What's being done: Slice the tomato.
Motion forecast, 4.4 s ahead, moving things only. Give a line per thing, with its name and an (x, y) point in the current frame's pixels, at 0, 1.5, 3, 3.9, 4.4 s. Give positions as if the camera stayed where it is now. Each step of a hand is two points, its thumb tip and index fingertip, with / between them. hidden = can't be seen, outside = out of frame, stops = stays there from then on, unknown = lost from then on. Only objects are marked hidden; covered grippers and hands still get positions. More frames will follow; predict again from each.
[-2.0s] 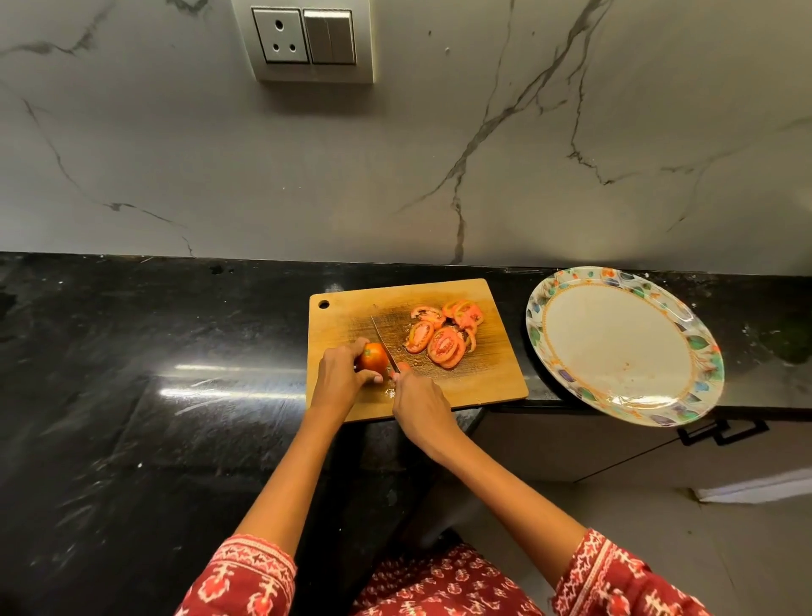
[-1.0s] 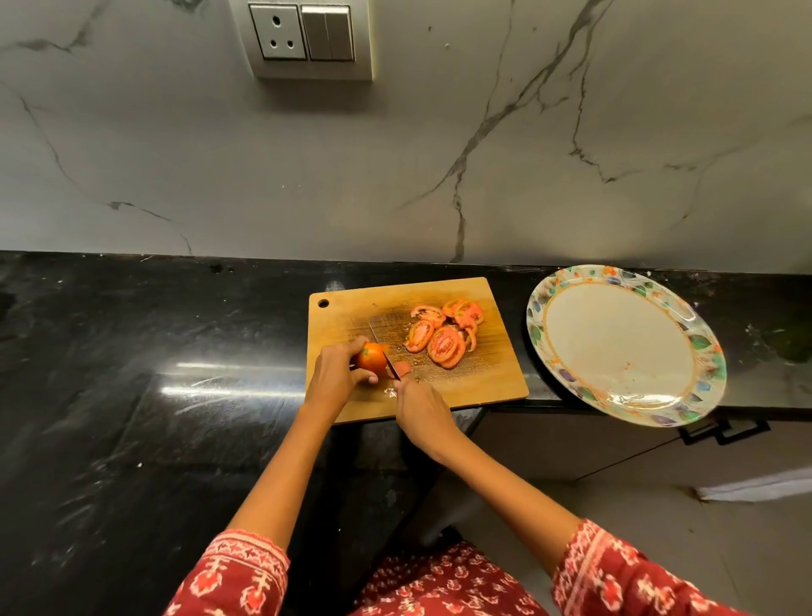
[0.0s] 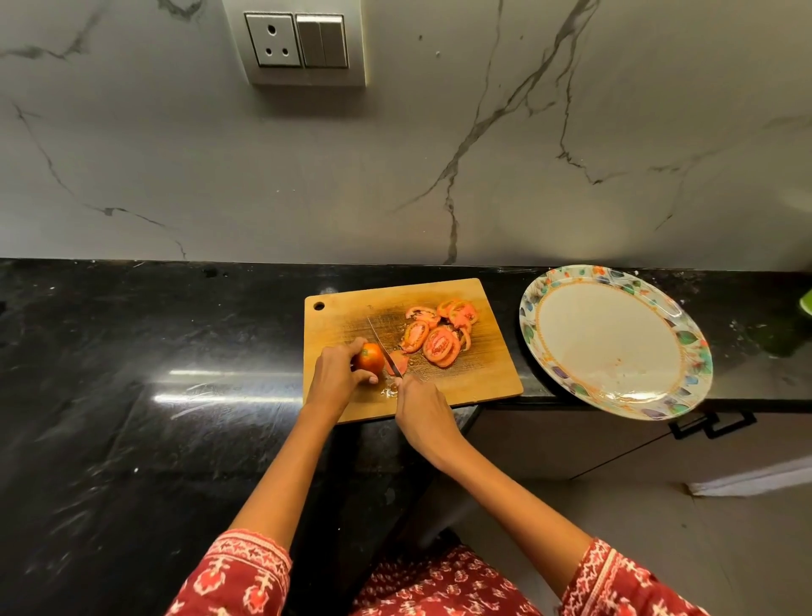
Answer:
small kitchen knife: (386, 353) (386, 371) (384, 354) (385, 365) (384, 368)

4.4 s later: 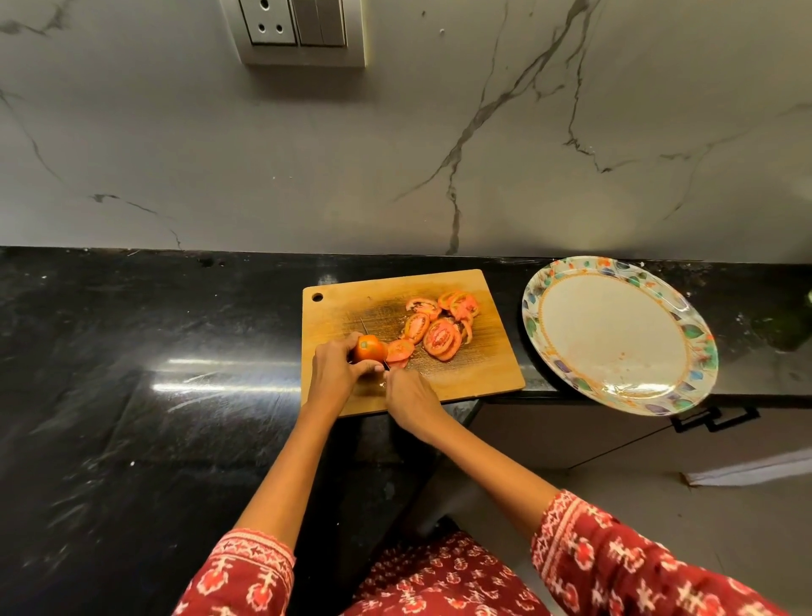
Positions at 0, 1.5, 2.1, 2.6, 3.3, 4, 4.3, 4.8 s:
small kitchen knife: (383, 362) (388, 344) (383, 339) (377, 337) (382, 353) (381, 363) (383, 367) (404, 371)
right hand: (390, 376)/(390, 385) (411, 383)/(406, 381) (404, 371)/(401, 365) (397, 371)/(394, 363) (404, 379)/(400, 374) (402, 383)/(396, 374) (401, 388)/(397, 378) (428, 399)/(424, 388)

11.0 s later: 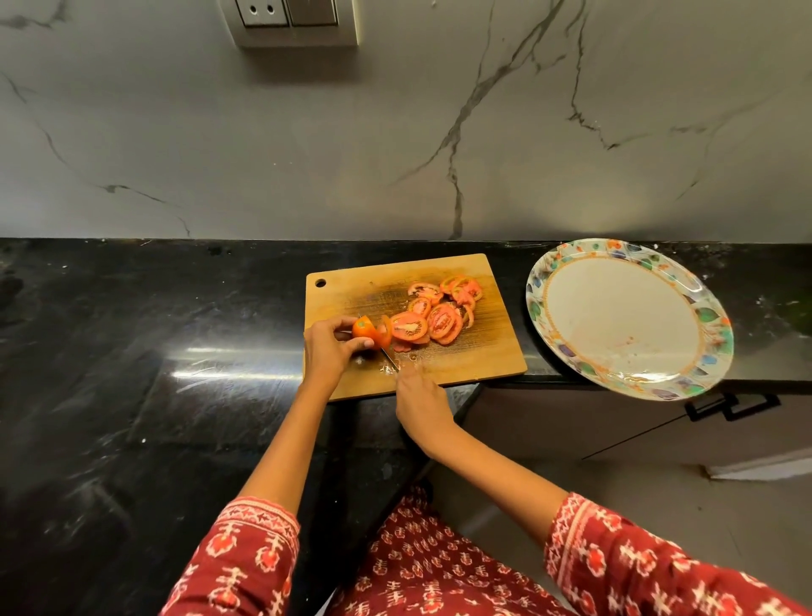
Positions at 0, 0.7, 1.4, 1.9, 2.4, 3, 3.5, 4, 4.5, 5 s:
red tomato: (364, 330) (363, 333) (367, 344) (370, 352) (376, 348) (380, 340) (381, 338) (380, 342) stops
small kitchen knife: (388, 358) (390, 353) (390, 350) (402, 331) (407, 327) (395, 328) (393, 328) (390, 327) stops
left hand: (372, 342)/(361, 324) (371, 344)/(357, 326) (389, 362)/(366, 335) (377, 370)/(363, 334) (384, 371)/(367, 342) (392, 358)/(374, 325) (392, 356)/(375, 326) (389, 359)/(375, 328) (384, 364)/(376, 332) (383, 363)/(373, 331)
right hand: (409, 378)/(405, 365) (413, 420)/(414, 403) (418, 373)/(415, 367) (422, 353)/(425, 364) (423, 352)/(425, 371) (413, 357)/(416, 372) (417, 364)/(418, 366) (406, 353)/(409, 353) (403, 356)/(405, 356) (401, 365)/(404, 361)

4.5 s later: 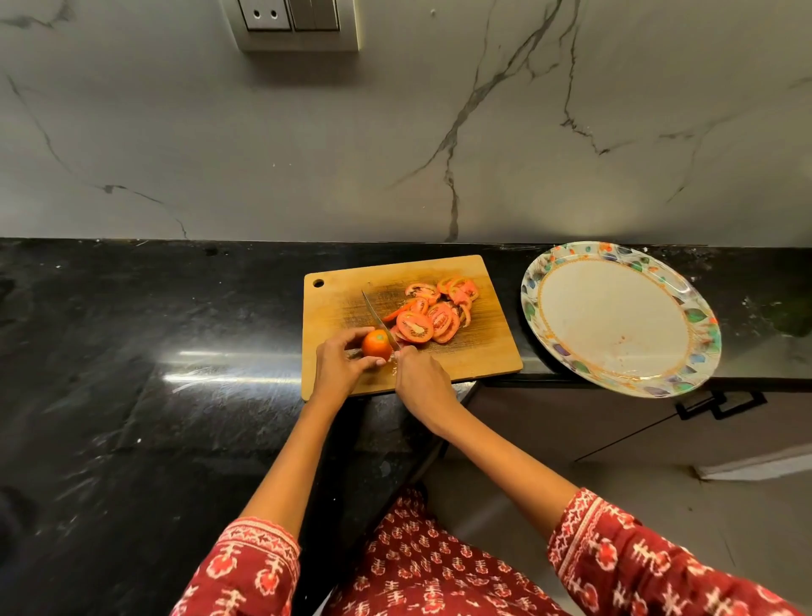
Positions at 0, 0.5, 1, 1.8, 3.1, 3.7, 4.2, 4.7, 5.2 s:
small kitchen knife: (384, 326) (385, 330) (388, 336) (391, 334) (389, 332) (388, 326) (388, 325) (390, 328) (394, 346)
right hand: (401, 354)/(402, 355) (399, 363)/(402, 360) (405, 367)/(403, 373) (408, 366)/(406, 371) (407, 364)/(408, 366) (407, 358)/(407, 355) (402, 358)/(403, 354) (405, 360)/(405, 361) (404, 370)/(403, 370)

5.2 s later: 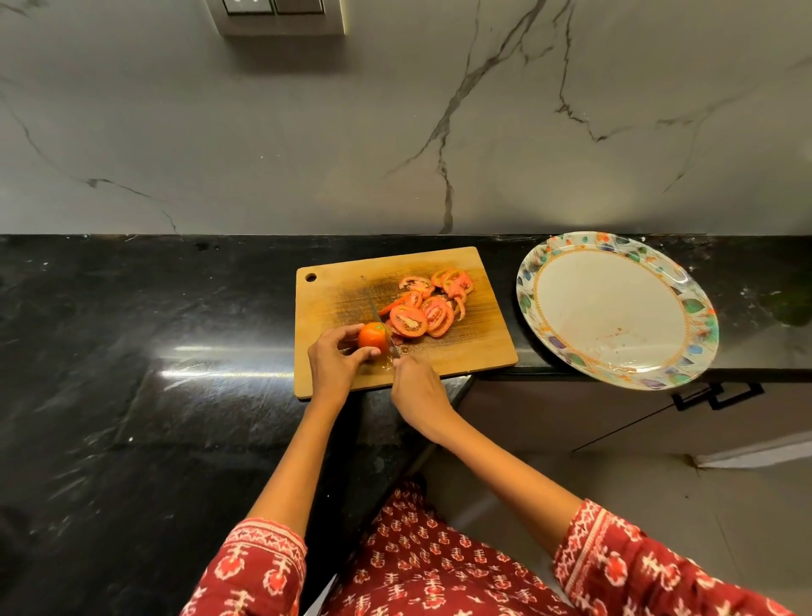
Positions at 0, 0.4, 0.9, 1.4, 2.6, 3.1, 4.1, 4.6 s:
red tomato: (373, 337) (373, 338) (370, 335) (370, 336) (334, 349) (334, 359) (352, 341) (348, 342)
small kitchen knife: (387, 340) (388, 343) (382, 341) (380, 365) (397, 322) (403, 322) (374, 352) (361, 343)
left hand: (378, 350)/(363, 327) (376, 351)/(363, 328) (373, 349)/(360, 328) (373, 348)/(360, 328) (353, 367)/(343, 329) (345, 375)/(332, 339) (365, 357)/(348, 325) (361, 355)/(345, 328)
right hand: (398, 365)/(396, 365) (394, 365)/(396, 370) (389, 369)/(388, 368) (389, 383)/(388, 386) (411, 347)/(410, 368) (416, 349)/(415, 369) (394, 385)/(391, 382) (382, 374)/(379, 367)

